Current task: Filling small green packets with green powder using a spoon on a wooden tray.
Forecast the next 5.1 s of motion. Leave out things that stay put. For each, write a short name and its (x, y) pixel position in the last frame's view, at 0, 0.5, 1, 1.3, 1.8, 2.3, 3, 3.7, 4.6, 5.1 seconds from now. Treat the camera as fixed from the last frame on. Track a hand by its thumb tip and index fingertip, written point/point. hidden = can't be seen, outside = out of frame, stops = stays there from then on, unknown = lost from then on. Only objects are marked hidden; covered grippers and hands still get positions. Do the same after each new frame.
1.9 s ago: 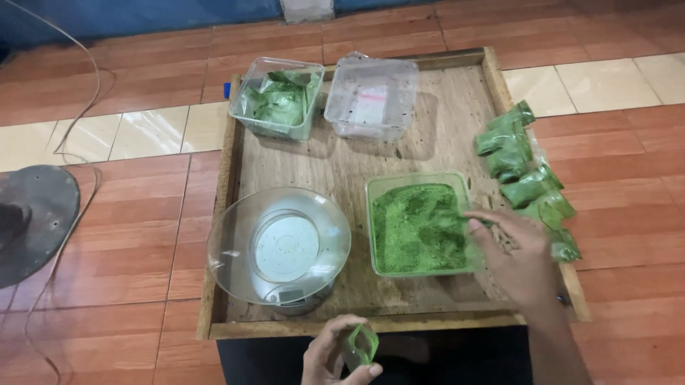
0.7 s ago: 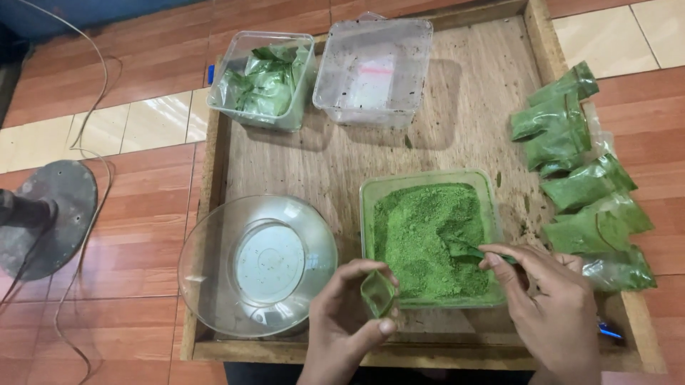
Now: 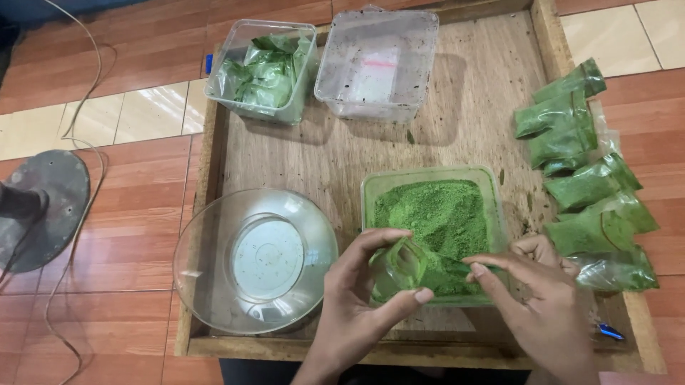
green plastic spoon: (462, 268) (507, 256) (523, 255) (521, 259) (484, 290) (528, 269) (471, 278) (502, 265) (529, 265) (489, 288)
small green zip packet: (400, 267) (423, 264) (443, 256) (450, 259) (451, 267) (408, 242) (405, 256) (418, 261) (450, 261) (449, 267)
left hand: (428, 291)/(408, 235) (449, 287)/(434, 228) (461, 272)/(447, 218) (472, 280)/(460, 223) (468, 283)/(463, 236) (420, 257)/(416, 218) (431, 280)/(407, 227) (443, 291)/(425, 226) (463, 278)/(453, 226) (463, 281)/(459, 238)
right hand: (479, 276)/(472, 259) (549, 253)/(549, 242) (576, 251)/(574, 245) (560, 254)/(558, 245) (502, 327)/(492, 293) (554, 285)/(552, 262) (480, 274)/(472, 265) (538, 255)/(535, 248) (570, 256)/(566, 257) (508, 327)/(497, 292)

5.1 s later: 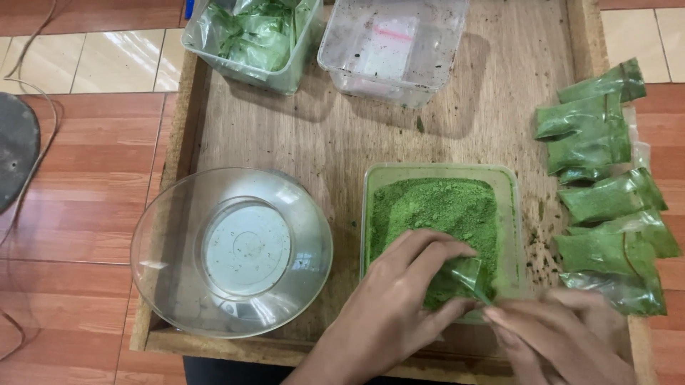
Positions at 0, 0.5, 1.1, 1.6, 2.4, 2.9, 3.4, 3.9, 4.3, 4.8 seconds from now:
green plastic spoon: (482, 298) (548, 269) (482, 261) (479, 259) (479, 259) (479, 259) (479, 259) (479, 259) (473, 257) (479, 225)
small green zip packet: (452, 280) (409, 259) (410, 293) outside (286, 273) (271, 203) stops
left hand: (470, 300)/(471, 252) (402, 272)/(437, 236) (434, 326)/(446, 310) outside (278, 298)/(268, 297) (241, 225)/(228, 182) outside outside (317, 347)/(353, 352) outside
right hand: (500, 343)/(494, 306) (617, 315)/(598, 283) (495, 286)/(502, 260) outside outside/(452, 348) (535, 381)/(514, 340) outside (545, 316)/(545, 302) (489, 297)/(502, 274) (495, 231)/(503, 220)

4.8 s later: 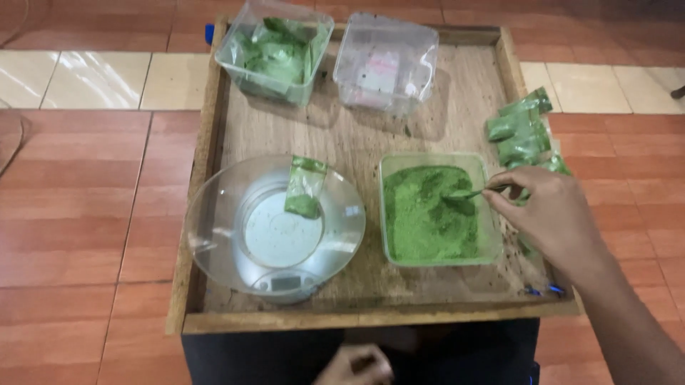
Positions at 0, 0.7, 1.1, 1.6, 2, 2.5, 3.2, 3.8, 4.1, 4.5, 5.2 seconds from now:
green plastic spoon: (471, 194) (477, 173) (468, 166) (470, 170) (470, 213) (462, 168) (471, 204) (448, 219) (458, 173) (450, 187) (456, 173)
left hand: (389, 361)/(387, 371) (413, 274)/(393, 257) (410, 279)/(381, 254) (395, 260)/(394, 282) (392, 258)/(402, 287) (397, 258)/(405, 281) (396, 257)/(405, 275) (396, 259)/(402, 279) (397, 259)/(402, 282) (399, 262)/(403, 284) (403, 262)/(405, 286)
right hand: (486, 194)/(488, 187) (492, 188)/(492, 178) (478, 183)/(480, 175) (481, 187)/(479, 173) (481, 234)/(478, 225) (473, 183)/(469, 169) (476, 198)/(454, 195) (459, 222)/(451, 214) (461, 169)/(460, 173) (460, 184)/(458, 187) (456, 178)/(454, 170)

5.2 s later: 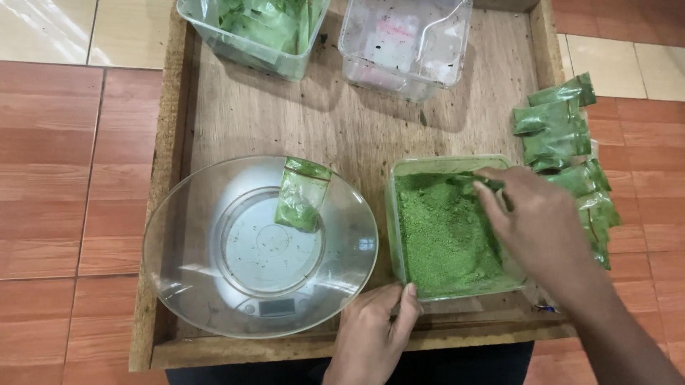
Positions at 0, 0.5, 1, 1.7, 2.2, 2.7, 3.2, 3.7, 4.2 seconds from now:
green plastic spoon: (479, 180) (489, 175) (479, 172) (463, 178) (476, 195) (443, 191) (482, 180) (494, 202) (477, 186)
right hand: (481, 188)/(478, 176) (496, 173)/(504, 177) (479, 173)/(502, 202) (457, 178)/(461, 167) (473, 197)/(475, 187) (450, 210)/(445, 195) (488, 182)/(493, 175) (504, 207)/(504, 206) (486, 200)/(483, 193)

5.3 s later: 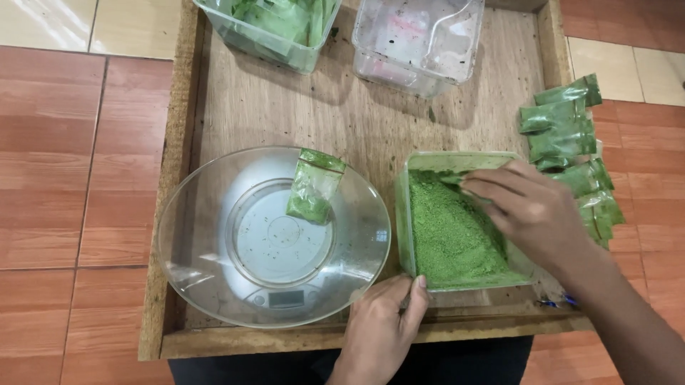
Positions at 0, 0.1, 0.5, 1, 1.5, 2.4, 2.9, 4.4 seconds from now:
green plastic spoon: (458, 181) (482, 188) (486, 177) (541, 208) (514, 199) (503, 181) (509, 186) (510, 189)
right hand: (475, 197)/(466, 190) (493, 194)/(490, 185) (485, 180)/(495, 175) (533, 205)/(564, 220) (511, 195)/(513, 203) (491, 179)/(498, 179) (501, 188)/(512, 195) (511, 184)/(522, 203)

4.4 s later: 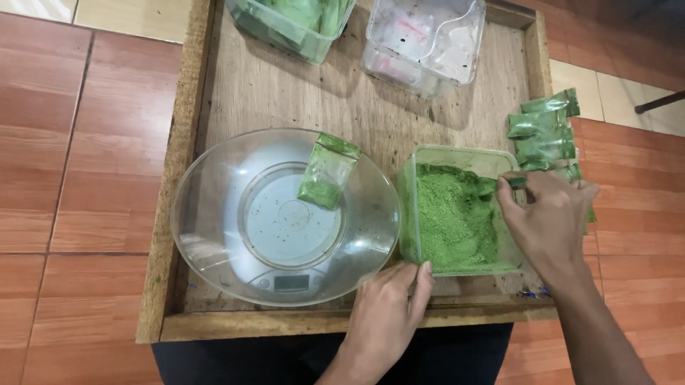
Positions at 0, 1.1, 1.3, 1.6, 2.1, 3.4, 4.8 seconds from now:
green plastic spoon: (501, 185) (500, 213) (501, 186) (508, 220) (506, 220) (489, 190) (488, 179)
left hand: (430, 270)/(420, 296) (429, 269)/(420, 294) (429, 268)/(419, 294) (429, 267)/(420, 295) (430, 270)/(424, 292) (430, 269)/(420, 294) (494, 311)/(460, 313)
right hand: (502, 181)/(511, 198) (505, 217)/(508, 213) (504, 198)/(505, 190) (506, 221)/(508, 217) (510, 214)/(512, 213) (494, 193)/(494, 187) (490, 180)/(493, 178)

